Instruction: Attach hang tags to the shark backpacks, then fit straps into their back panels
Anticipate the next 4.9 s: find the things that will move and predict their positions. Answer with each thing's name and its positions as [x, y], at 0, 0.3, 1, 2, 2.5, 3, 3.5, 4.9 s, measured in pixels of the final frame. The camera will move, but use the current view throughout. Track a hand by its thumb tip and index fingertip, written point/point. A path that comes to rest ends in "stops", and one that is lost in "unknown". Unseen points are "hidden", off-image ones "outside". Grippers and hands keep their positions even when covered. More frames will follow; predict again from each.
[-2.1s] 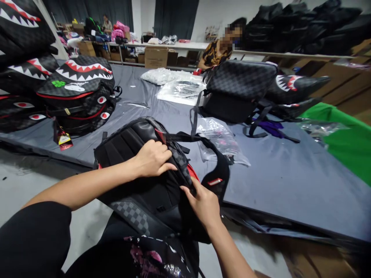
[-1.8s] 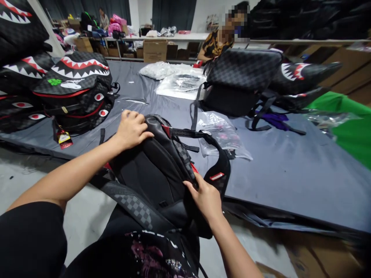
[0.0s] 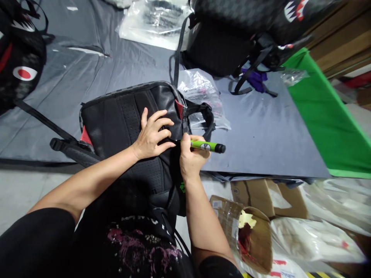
black checkered shark backpack: [133, 143] [133, 142] [133, 145] [137, 150] [139, 152] [119, 173] [129, 213] [147, 186]
green pen-shaped tool with black cap: [204, 146] [206, 144] [203, 141] [203, 140] [202, 143] [188, 219] [146, 198] [166, 162]
left hand: [176, 145]/[168, 139] [175, 145]/[167, 139] [174, 145]/[167, 138] [174, 143]/[168, 137] [175, 141]/[168, 132] [149, 173]/[126, 157] [109, 160]/[104, 134] [134, 149]/[138, 113]
right hand: [187, 133]/[185, 140] [187, 133]/[185, 139] [187, 131]/[184, 138] [185, 131]/[183, 138] [186, 132]/[185, 138] [169, 186]/[173, 192] [132, 175]/[117, 174] [151, 158]/[153, 143]

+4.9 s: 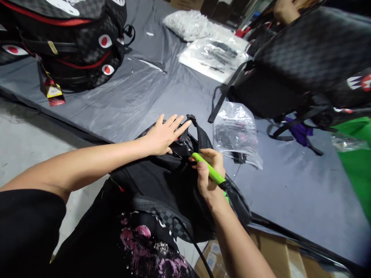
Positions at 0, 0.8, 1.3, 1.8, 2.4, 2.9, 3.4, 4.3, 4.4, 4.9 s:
black checkered shark backpack: [174, 185] [168, 180] [167, 174] [166, 173] [168, 171] stops
green pen-shaped tool with black cap: [209, 169] [193, 164] [193, 161] [190, 162] [187, 161] stops
left hand: [171, 150]/[190, 122] [173, 147]/[189, 119] [176, 149]/[199, 120] [176, 148]/[197, 119] stops
right hand: [196, 161]/[199, 149] [186, 163]/[181, 157] [186, 162]/[183, 157] [183, 161]/[179, 156] [180, 160]/[176, 156] [180, 158]/[179, 157] [179, 156]/[178, 156] stops

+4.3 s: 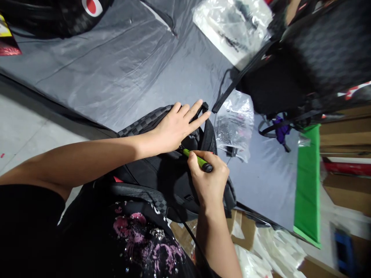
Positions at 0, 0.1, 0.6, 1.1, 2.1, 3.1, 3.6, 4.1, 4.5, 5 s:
black checkered shark backpack: [171, 168] [171, 168] [171, 166] [172, 166] [174, 169] [184, 181] [183, 179] [178, 176] stops
green pen-shaped tool with black cap: [197, 159] [196, 158] [196, 158] [197, 159] [195, 159] [180, 159] [180, 156] [177, 153] [177, 154] [175, 152]
left hand: [182, 140]/[211, 112] [182, 139]/[210, 112] [183, 143]/[213, 111] [183, 143]/[213, 111] [177, 142]/[212, 110] [155, 134]/[192, 107] [153, 131]/[182, 97] [154, 130]/[180, 99] stops
right hand: [191, 152]/[188, 154] [191, 153]/[188, 154] [191, 153]/[188, 153] [190, 152]/[187, 152] [192, 153]/[188, 154] [177, 155]/[173, 152] [173, 151]/[170, 147] stops

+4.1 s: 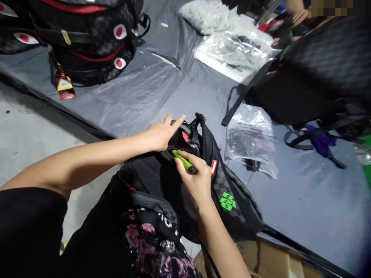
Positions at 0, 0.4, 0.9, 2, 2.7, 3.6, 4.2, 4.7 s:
black checkered shark backpack: [187, 184] [186, 182] [186, 182] [181, 177] [179, 170] [178, 169] [179, 176] [179, 173]
green pen-shaped tool with black cap: [183, 161] [183, 161] [181, 159] [185, 162] [186, 161] [183, 160] [180, 159] [178, 155]
left hand: [163, 142]/[183, 116] [163, 143]/[182, 116] [163, 142]/[183, 116] [163, 143]/[184, 115] [170, 144]/[187, 113] [168, 144]/[187, 113] [163, 142]/[183, 116] [164, 141]/[181, 113]

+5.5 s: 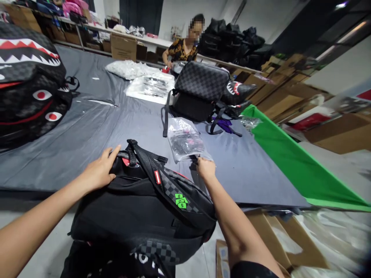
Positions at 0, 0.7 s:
green pen-shaped tool with black cap: [175, 176] [219, 172]
right hand: [199, 163]/[197, 162] [205, 169]/[203, 173]

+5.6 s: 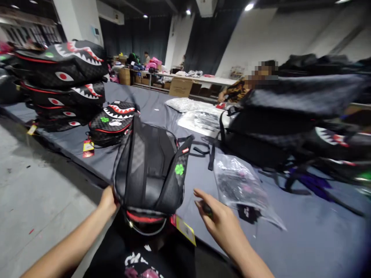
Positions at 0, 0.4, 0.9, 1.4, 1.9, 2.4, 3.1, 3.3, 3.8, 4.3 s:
black checkered shark backpack: hidden [145, 189] [147, 199] [147, 196] [147, 193] [148, 191] [148, 187] stops
green pen-shaped tool with black cap: [206, 208] [196, 207] [187, 205] [185, 218] [184, 219] [184, 216] [182, 197] [172, 184] [189, 175] [189, 161]
right hand: [199, 205]/[192, 192] [161, 198]/[159, 196] [179, 203]/[183, 198] [178, 214]/[182, 208] [179, 214]/[182, 211] [179, 215]/[183, 210] [182, 194]/[174, 185] [174, 183]/[166, 175] [169, 179]/[169, 181] [174, 151]/[178, 151]

